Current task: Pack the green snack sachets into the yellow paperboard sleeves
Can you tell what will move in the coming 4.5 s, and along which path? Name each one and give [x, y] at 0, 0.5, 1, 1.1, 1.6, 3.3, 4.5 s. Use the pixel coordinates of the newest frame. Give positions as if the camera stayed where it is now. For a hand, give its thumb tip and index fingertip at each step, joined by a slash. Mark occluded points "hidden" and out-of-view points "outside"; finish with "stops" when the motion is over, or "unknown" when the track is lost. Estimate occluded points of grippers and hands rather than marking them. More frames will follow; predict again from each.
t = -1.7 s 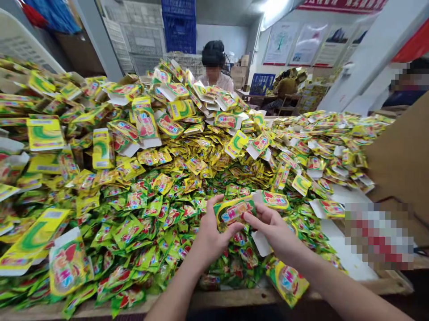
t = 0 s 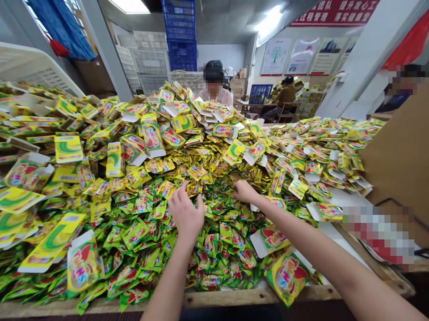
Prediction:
yellow paperboard sleeve: [152, 135] [152, 135] [152, 135] [152, 135] [152, 135] [152, 135] [209, 217]
bunch of green and yellow snack sachets: hidden [239, 198] [240, 212] [240, 212] [234, 218] [262, 218] [276, 230]
left hand: [199, 195]/[191, 184] [205, 188]/[200, 192] [237, 216]/[228, 218] [236, 216]/[226, 220] [229, 220]/[218, 226] [184, 154]/[182, 141] [231, 212]/[212, 191]
right hand: [229, 190]/[230, 188] [238, 202]/[239, 205] [239, 214]/[243, 209] [237, 215]/[240, 207] [237, 215]/[236, 212] [263, 218]/[262, 215] [275, 231]/[256, 213]

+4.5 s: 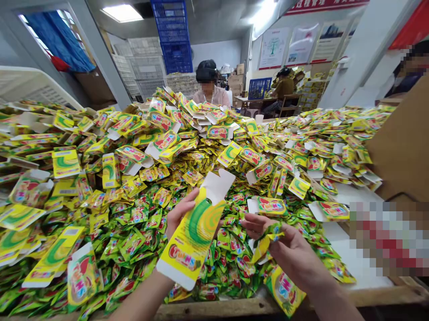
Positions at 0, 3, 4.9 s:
yellow paperboard sleeve: [195, 231] [215, 231] [225, 249]
bunch of green and yellow snack sachets: [267, 240] [237, 269] [254, 279]
left hand: [220, 222]/[196, 204] [205, 249]/[207, 219] unknown
right hand: [265, 242]/[248, 221] [254, 266]/[234, 269] [242, 281]/[243, 273]

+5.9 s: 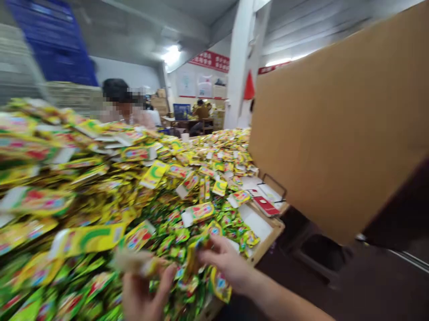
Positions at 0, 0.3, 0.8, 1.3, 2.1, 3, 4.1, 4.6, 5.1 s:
yellow paperboard sleeve: [137, 263] [174, 262] [173, 269] [174, 269] [169, 266] [161, 257] hidden hidden hidden
bunch of green and yellow snack sachets: [196, 252] [193, 229] [184, 237] [179, 241] hidden hidden hidden hidden hidden
bunch of green and yellow snack sachets: hidden hidden hidden hidden hidden hidden hidden [191, 200] [190, 212]
left hand: [172, 265]/[157, 258] [181, 267]/[166, 247] [180, 272]/[166, 256] [182, 272]/[165, 255] [178, 271]/[163, 255] [139, 267]/[142, 248] [160, 260]/[159, 250] [142, 253]/[147, 244] [152, 229]/[155, 230]
right hand: [194, 260]/[191, 249] [191, 231]/[191, 222] [183, 245]/[184, 252] [174, 252]/[172, 246] [170, 279]/[171, 272] [168, 256]/[174, 248] [186, 204]/[184, 206] [187, 206]/[194, 204] [187, 217]/[190, 206]

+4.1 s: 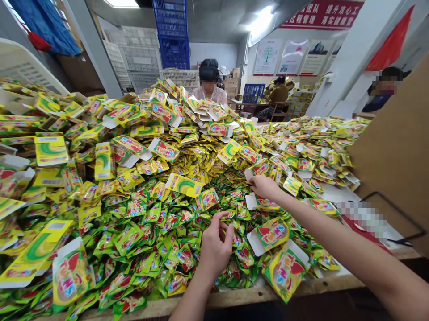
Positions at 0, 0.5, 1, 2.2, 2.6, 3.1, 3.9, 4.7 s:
yellow paperboard sleeve: [208, 199] [208, 199] hidden [215, 194] [238, 206] [238, 217] [236, 221] [233, 223]
bunch of green and yellow snack sachets: hidden [259, 186] [263, 197] [269, 229] [288, 210] [263, 210] [245, 211] [239, 208]
left hand: [231, 225]/[229, 216] [218, 211]/[221, 206] [224, 196]/[225, 198] [210, 199]/[214, 195] [232, 217]/[229, 193] [238, 225]/[234, 200] [236, 226]/[236, 204] [237, 232]/[233, 205]
right hand: [252, 187]/[249, 189] [254, 190]/[262, 191] [260, 201]/[262, 192] [261, 228]/[262, 222] [282, 207]/[284, 199] [255, 212]/[257, 202] [247, 212]/[237, 211] [242, 220]/[237, 209]

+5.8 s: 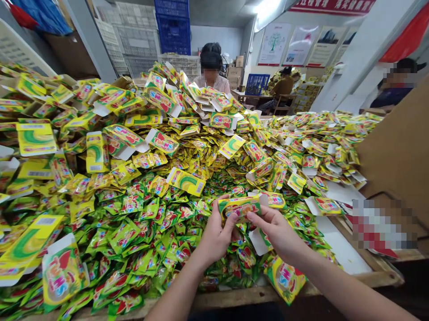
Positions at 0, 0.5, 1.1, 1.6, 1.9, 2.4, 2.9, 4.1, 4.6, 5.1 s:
yellow paperboard sleeve: [240, 208] [239, 212] [260, 211] hidden hidden hidden hidden hidden hidden hidden
yellow paperboard sleeve: [186, 182] [186, 182] [186, 182] [186, 182] [186, 182] [186, 182] [186, 182] [186, 182] [189, 179] [203, 183]
bunch of green and yellow snack sachets: hidden hidden hidden hidden hidden [240, 179] [245, 205] [277, 231] [280, 237] [278, 234]
left hand: [233, 212]/[229, 197] [228, 210]/[230, 206] [237, 217]/[232, 196] [205, 198]/[196, 191] [206, 198]/[200, 191] [220, 208]/[221, 210] [221, 202]/[220, 204] [230, 200]/[225, 188] [207, 185]/[196, 178] [198, 195]/[196, 179]
right hand: [248, 211]/[240, 210] [243, 220]/[245, 216] [262, 205]/[262, 202] [236, 178]/[234, 176] [231, 180]/[232, 175] [242, 177]/[236, 177] [256, 207]/[258, 189] [273, 233]/[269, 222] [273, 243]/[273, 228] [272, 243]/[272, 228]

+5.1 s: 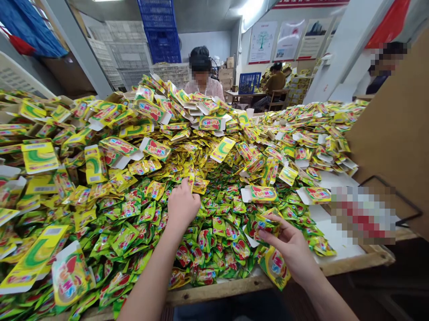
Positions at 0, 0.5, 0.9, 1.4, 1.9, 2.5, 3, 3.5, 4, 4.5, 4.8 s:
yellow paperboard sleeve: [195, 184] [229, 206] [225, 215] [220, 215] [220, 216] [221, 219] [220, 215] [225, 225] [225, 203] [230, 216] [235, 221]
bunch of green and yellow snack sachets: [265, 224] [266, 199] [248, 204] [241, 200] [232, 198] [230, 201] [226, 199] hidden hidden hidden hidden
left hand: [190, 195]/[188, 180] [235, 216]/[223, 197] [228, 216]/[223, 206] [224, 217]/[217, 202] [222, 222]/[218, 203] [227, 225]/[219, 207] [223, 224]/[216, 204] [224, 230]/[222, 210] [228, 216]/[213, 192] [223, 215]/[222, 208] [224, 213]/[224, 208]
right hand: [258, 232]/[260, 219] [260, 206]/[265, 191] [242, 213]/[240, 209] [231, 204]/[233, 207] [227, 203]/[230, 205] [220, 207]/[227, 211] [227, 205]/[221, 203] [227, 216]/[230, 225] [229, 207]/[227, 210] [232, 216]/[230, 223] [241, 218]/[246, 195]

